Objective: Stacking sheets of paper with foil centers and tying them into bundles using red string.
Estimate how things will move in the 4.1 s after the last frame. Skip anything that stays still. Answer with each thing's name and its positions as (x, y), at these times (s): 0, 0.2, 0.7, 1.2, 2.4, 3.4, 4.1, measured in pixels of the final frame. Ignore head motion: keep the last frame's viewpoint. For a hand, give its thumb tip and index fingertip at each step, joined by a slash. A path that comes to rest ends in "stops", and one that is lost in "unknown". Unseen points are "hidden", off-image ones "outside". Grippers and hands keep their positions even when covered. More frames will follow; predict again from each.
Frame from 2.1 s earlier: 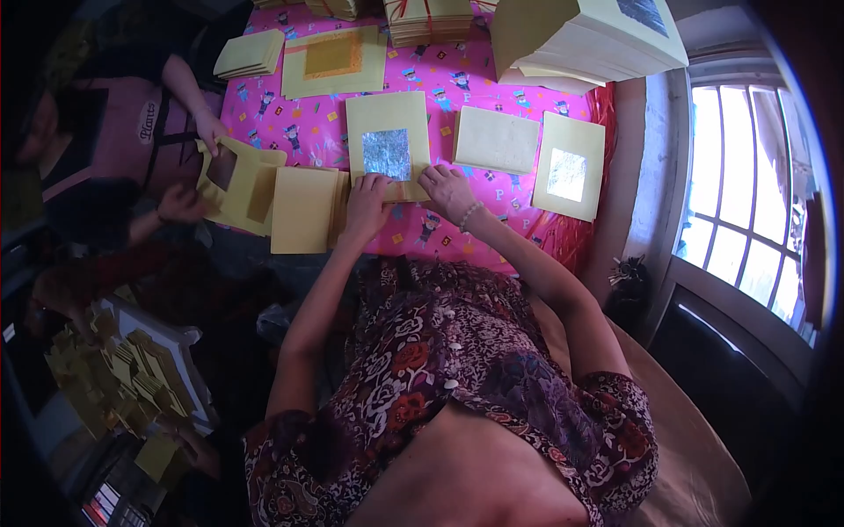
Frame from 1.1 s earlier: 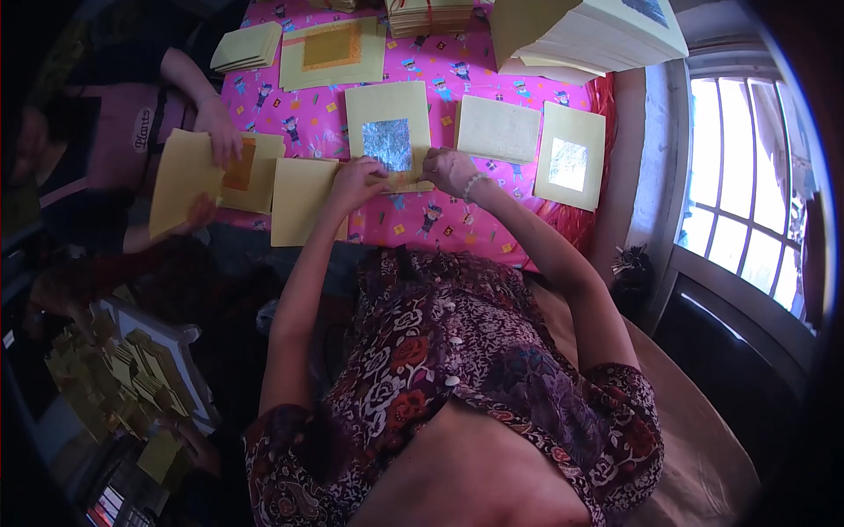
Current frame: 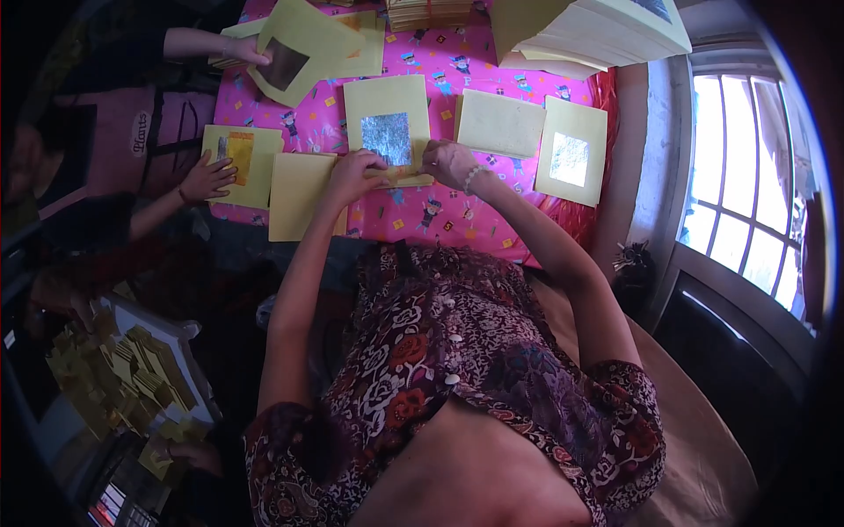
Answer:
yellow paper sheets with silver foil: (386, 128) (386, 128) (388, 131) (389, 134) (389, 135) (391, 125) (350, 134)
single yellow sheet with silver foil: (297, 53) (297, 53) (297, 53) (297, 53) (297, 53) (297, 53) (471, 85)
left hand: (386, 182)/(382, 169) (386, 181)/(382, 168) (384, 184)/(384, 170) (386, 184)/(385, 170) (388, 184)/(386, 165) (394, 172)/(388, 167) (425, 133)/(406, 108)
right hand: (423, 170)/(429, 166) (423, 170)/(429, 166) (423, 180)/(429, 165) (422, 172)/(431, 166) (420, 168)/(431, 163) (439, 169)/(437, 155) (416, 174)/(408, 161)

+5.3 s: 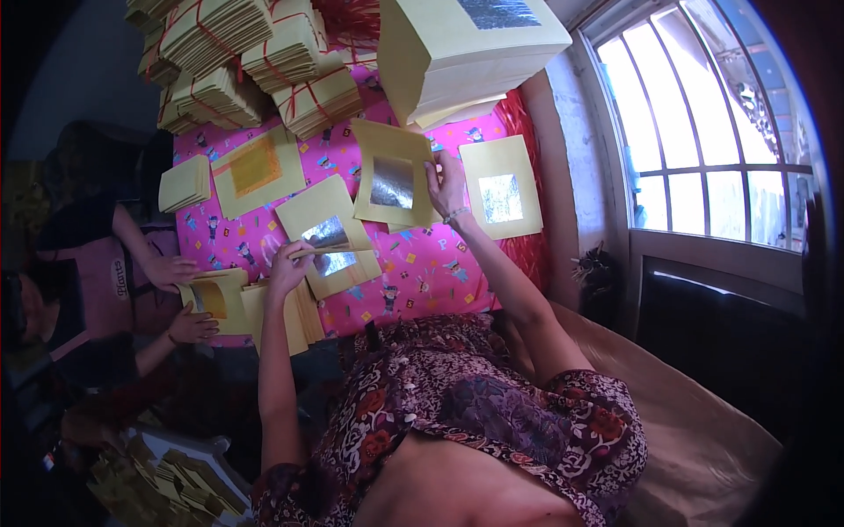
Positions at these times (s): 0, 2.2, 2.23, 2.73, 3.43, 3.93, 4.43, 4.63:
yellow paper sheets with silver foil: (320, 220) (307, 208) (307, 208) (306, 212) (310, 203) (308, 202) (313, 210) (313, 213)
left hand: (312, 255)/(311, 252) (294, 226)/(281, 226) (294, 225)/(280, 225) (297, 229)/(279, 226) (318, 221)/(301, 219) (315, 230)/(306, 231) (305, 234)/(296, 234) (299, 236)/(279, 236)
right hand: (431, 163)/(436, 160) (329, 198)/(346, 198) (329, 197)/(346, 197) (331, 200)/(348, 200) (330, 222)/(334, 214) (327, 220)/(333, 212) (334, 233)/(333, 226) (333, 237)/(334, 233)

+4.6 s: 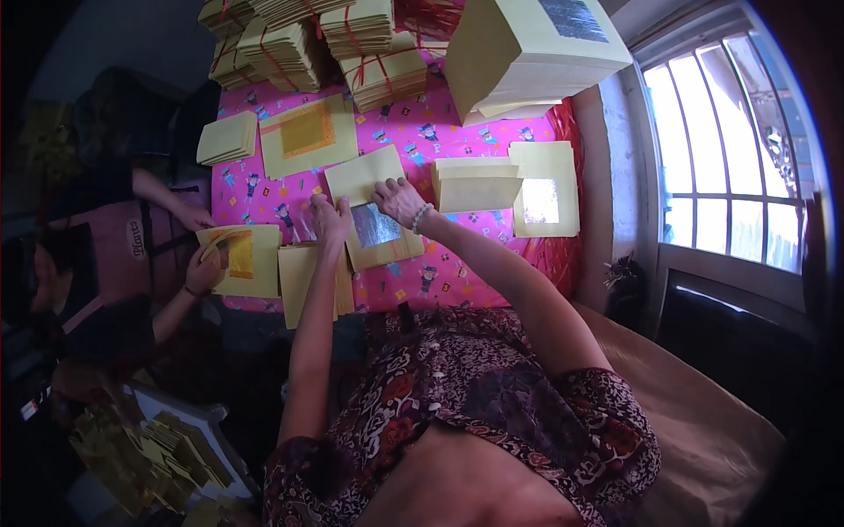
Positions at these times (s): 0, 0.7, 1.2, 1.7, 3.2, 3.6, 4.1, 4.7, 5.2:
yellow paper sheets with silver foil: (364, 177) (458, 216) (476, 186) (483, 178) hidden hidden hidden hidden hidden
thin stack of silver foil sheets: (545, 190) (545, 190) (545, 190) (545, 190) (533, 195) (569, 172) (542, 170) (546, 189) (538, 183)
left hand: (345, 198)/(325, 194) (431, 237)/(428, 215) (449, 199)/(441, 190) (457, 191)/(447, 178) (491, 203)/(488, 177) (488, 202)/(483, 178) (489, 202)/(483, 181) (476, 203)/(468, 186) (407, 248)/(398, 225)
right hand: (382, 203)/(384, 199) (489, 234)/(507, 215) (505, 195)/(513, 193) (510, 190)/(519, 183) (560, 182)/(578, 170) (610, 177)/(617, 172) (581, 194)/(586, 185) (568, 171)/(578, 158) (438, 226)/(432, 216)

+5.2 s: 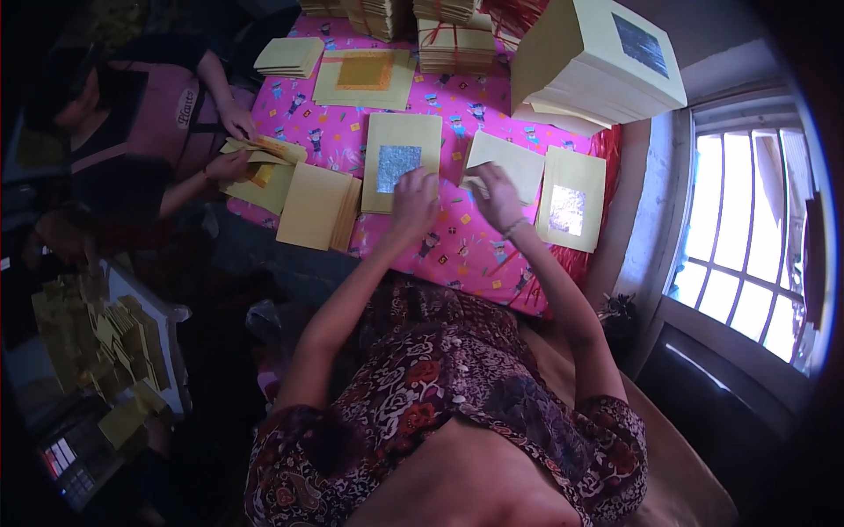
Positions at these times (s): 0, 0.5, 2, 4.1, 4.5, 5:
yellow paper sheets with silver foil: (401, 162) (398, 160) (399, 148) (396, 137) (395, 133) (398, 129)
left hand: (434, 201)/(434, 175) (379, 206)/(381, 184) (375, 179)/(379, 173) (370, 136)/(362, 128) (391, 142)/(374, 132) (389, 131)/(376, 120)
right hand: (474, 186)/(471, 174) (413, 207)/(411, 192) (412, 177)/(419, 174) (427, 129)/(441, 137) (413, 132)/(426, 126) (405, 136)/(412, 132)

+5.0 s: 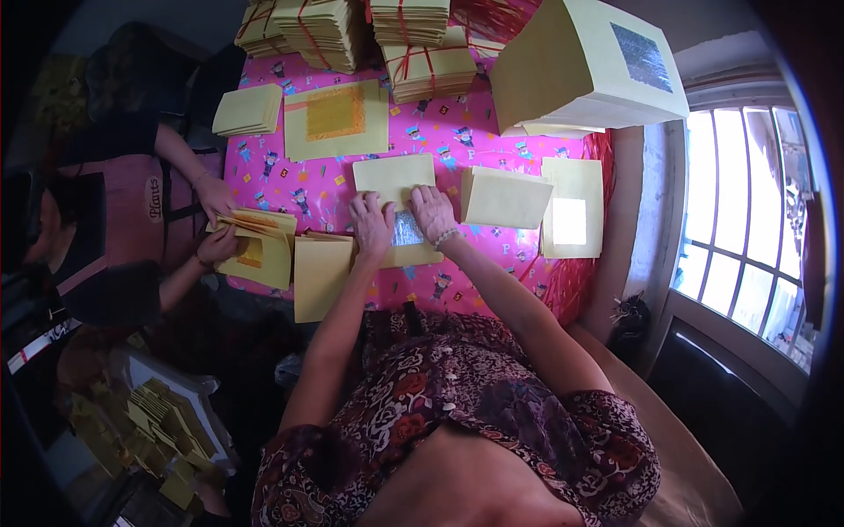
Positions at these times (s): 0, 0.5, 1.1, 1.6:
yellow paper sheets with silver foil: (394, 182) (400, 198) (406, 192) (457, 224)
left hand: (393, 202)/(376, 194) (385, 215)/(376, 205) (370, 204)/(348, 196) (421, 236)/(418, 213)
right hand: (409, 203)/(416, 197) (411, 225)/(420, 207) (417, 224)/(420, 220) (495, 233)/(515, 211)

